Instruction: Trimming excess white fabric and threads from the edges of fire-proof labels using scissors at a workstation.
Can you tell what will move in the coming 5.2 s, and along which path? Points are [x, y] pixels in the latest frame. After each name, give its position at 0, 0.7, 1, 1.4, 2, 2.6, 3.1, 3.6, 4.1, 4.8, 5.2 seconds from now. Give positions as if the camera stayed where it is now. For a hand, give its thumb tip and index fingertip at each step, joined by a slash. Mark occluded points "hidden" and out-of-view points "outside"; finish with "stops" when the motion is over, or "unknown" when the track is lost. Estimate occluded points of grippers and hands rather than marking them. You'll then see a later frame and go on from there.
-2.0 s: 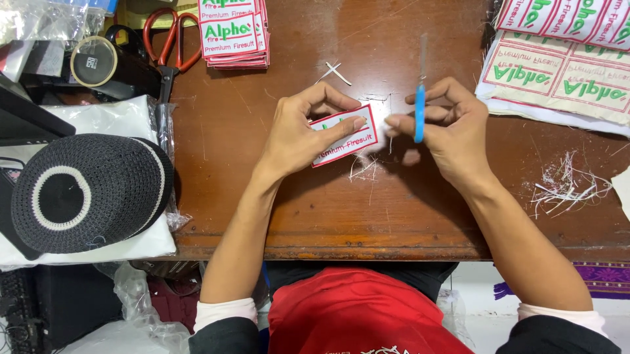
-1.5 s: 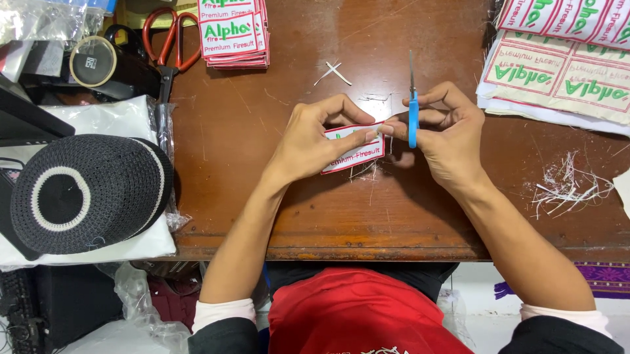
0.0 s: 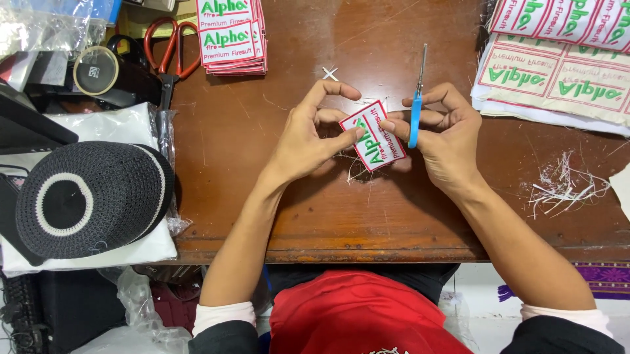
red-bordered Alpha fabric label: [373, 136] [376, 133] [374, 134] [379, 127] [373, 131] [366, 114] [364, 114] [361, 111] [381, 134] [375, 142] [373, 142]
blue-handled scissors: [417, 99] [409, 112] [404, 114] [413, 105] [436, 94] [375, 141] [376, 139] [382, 141] [414, 103] [402, 111] [401, 113]
left hand: [360, 136]/[355, 96] [372, 117]/[373, 111] [369, 119]/[370, 117] [367, 119]/[366, 116] [353, 117]/[351, 109] [344, 103]/[340, 98] [345, 105]/[341, 96] [340, 101]/[337, 96] [357, 123]/[357, 120] [365, 124]/[365, 109] [343, 99]/[350, 110]
right hand: [383, 120]/[411, 101] [379, 127]/[407, 108] [377, 130]/[403, 110] [386, 118]/[416, 104] [398, 122]/[431, 99] [366, 172]/[375, 162] [368, 168]/[377, 160] [371, 174]/[381, 159] [384, 130]/[416, 113] [372, 134]/[399, 117] [371, 138]/[398, 119]

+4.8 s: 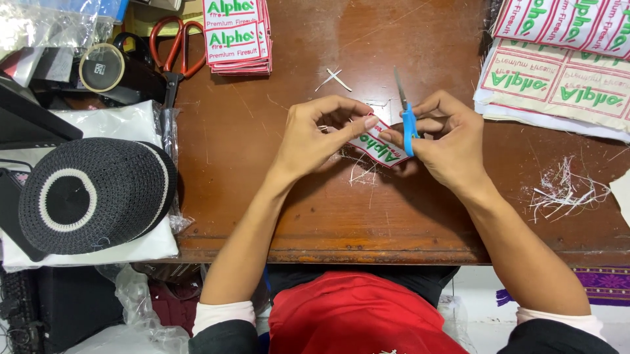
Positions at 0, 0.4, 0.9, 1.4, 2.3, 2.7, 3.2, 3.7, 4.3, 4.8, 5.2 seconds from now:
red-bordered Alpha fabric label: [379, 143] [378, 143] [375, 147] [375, 149] [379, 148] [363, 150] [356, 162] [332, 147] stops
blue-handled scissors: [407, 113] [406, 114] [402, 119] [403, 119] [407, 113] [422, 104] [413, 116] [387, 129] stops
left hand: [370, 125]/[370, 110] [348, 99]/[356, 110] [362, 105]/[362, 113] [367, 115]/[370, 118] [366, 133]/[367, 119] [364, 122]/[363, 111] [368, 128]/[371, 121] [347, 116]/[345, 108] [344, 118]/[345, 110] stops
right hand: [376, 135]/[404, 118] [376, 139]/[403, 121] [372, 143]/[399, 126] [372, 144]/[398, 125] [377, 141]/[401, 125] [387, 130]/[410, 112] [384, 144]/[409, 122] [403, 144]/[396, 129] [394, 142]/[398, 127] [402, 133]/[399, 126] [407, 126]/[403, 124]

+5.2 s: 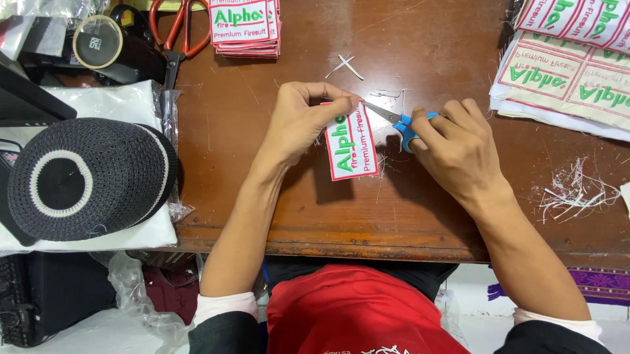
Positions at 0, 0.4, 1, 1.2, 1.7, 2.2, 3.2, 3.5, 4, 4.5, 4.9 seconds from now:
red-bordered Alpha fabric label: [349, 141] [350, 141] [362, 138] [370, 143] [372, 149] [367, 159] [364, 149] [343, 133] [327, 134] stops
blue-handled scissors: [401, 122] [401, 123] [434, 96] [419, 104] [414, 109] [408, 116] [442, 89] [418, 114] [398, 144] stops
left hand: [356, 108]/[360, 101] [357, 106]/[360, 102] [378, 109]/[377, 100] [393, 121]/[391, 111] [358, 102]/[365, 92] [386, 132]/[384, 124] [386, 143]/[382, 125] [371, 120]/[368, 109] [356, 126]/[349, 126] [355, 129]/[346, 130] [353, 128]/[346, 130]
right hand: [422, 120]/[418, 117] [423, 122]/[417, 118] [397, 121]/[421, 108] [389, 127]/[413, 111] [388, 133]/[408, 118] [384, 142]/[401, 125] [405, 109]/[432, 99] [394, 154]/[411, 125] [394, 180]/[398, 150] stops

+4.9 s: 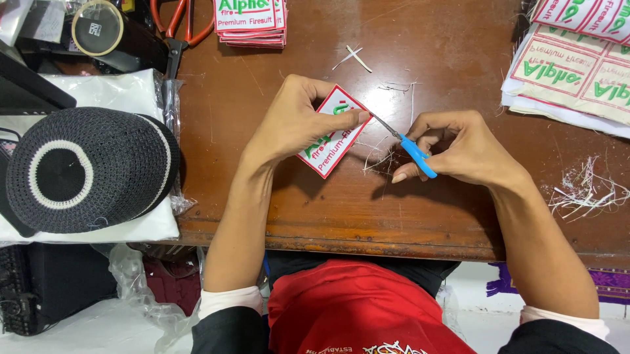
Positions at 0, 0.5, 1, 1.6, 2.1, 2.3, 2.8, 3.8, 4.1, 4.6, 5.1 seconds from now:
red-bordered Alpha fabric label: [334, 131] [334, 130] [334, 130] [333, 130] [333, 129] [333, 129] [334, 129] [380, 131] [382, 129] [391, 113] [391, 125]
blue-handled scissors: [405, 141] [406, 140] [405, 139] [405, 139] [407, 135] [406, 138] [405, 135] [431, 101] [433, 99] [465, 79] [461, 83]
left hand: [360, 123]/[353, 124] [363, 122]/[354, 125] [363, 122]/[355, 124] [365, 121]/[356, 123] [365, 120]/[356, 123] [364, 120]/[354, 122] [364, 120]/[355, 123] [349, 60]/[368, 65] [357, 63]/[361, 62] [378, 116]/[377, 103] [381, 99]/[377, 103]
right hand: [399, 180]/[404, 151] [401, 181]/[406, 151] [400, 179]/[406, 150] [399, 179]/[405, 150] [398, 174]/[407, 147] [398, 177]/[406, 148] [394, 169]/[404, 147] [399, 119]/[424, 104] [396, 120]/[422, 104] [423, 106]/[457, 102] [420, 112]/[457, 101]

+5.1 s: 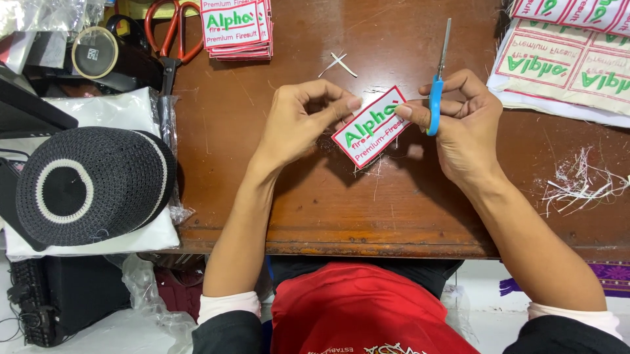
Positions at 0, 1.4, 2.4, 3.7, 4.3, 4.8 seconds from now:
red-bordered Alpha fabric label: [372, 128] [373, 109] [336, 107] [338, 105] stops
blue-handled scissors: [438, 83] [446, 77] [388, 127] [389, 123] stops
left hand: [358, 103]/[356, 107] [361, 112]/[359, 100] [357, 105]/[349, 99] [354, 101]/[349, 94] stops
right hand: [400, 113]/[436, 100] [405, 106]/[445, 96] [369, 152]/[387, 131] [373, 148]/[390, 128] [370, 149]/[385, 131] [379, 139]/[399, 124]

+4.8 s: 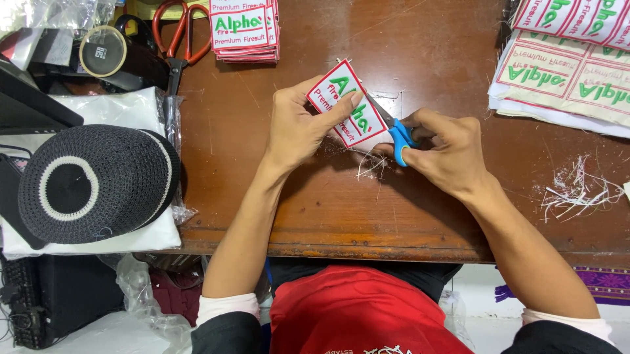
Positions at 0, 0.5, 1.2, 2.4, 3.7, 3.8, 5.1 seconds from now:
red-bordered Alpha fabric label: [348, 104] [345, 103] [365, 126] [359, 132] [365, 130] stops
blue-handled scissors: [395, 126] [400, 121] [411, 112] [391, 129] [393, 127] [393, 127] [396, 122]
left hand: [364, 100]/[358, 96] [358, 98]/[352, 96] [378, 109]/[376, 97] [367, 100]/[363, 90] [367, 96]/[362, 88] [368, 96]/[362, 87] [375, 101]/[371, 91]
right hand: [384, 143]/[404, 128] [374, 149]/[396, 130] [384, 135]/[408, 116] [385, 152]/[393, 132] [386, 146]/[400, 129] [385, 146]/[400, 128] [401, 142]/[403, 126]

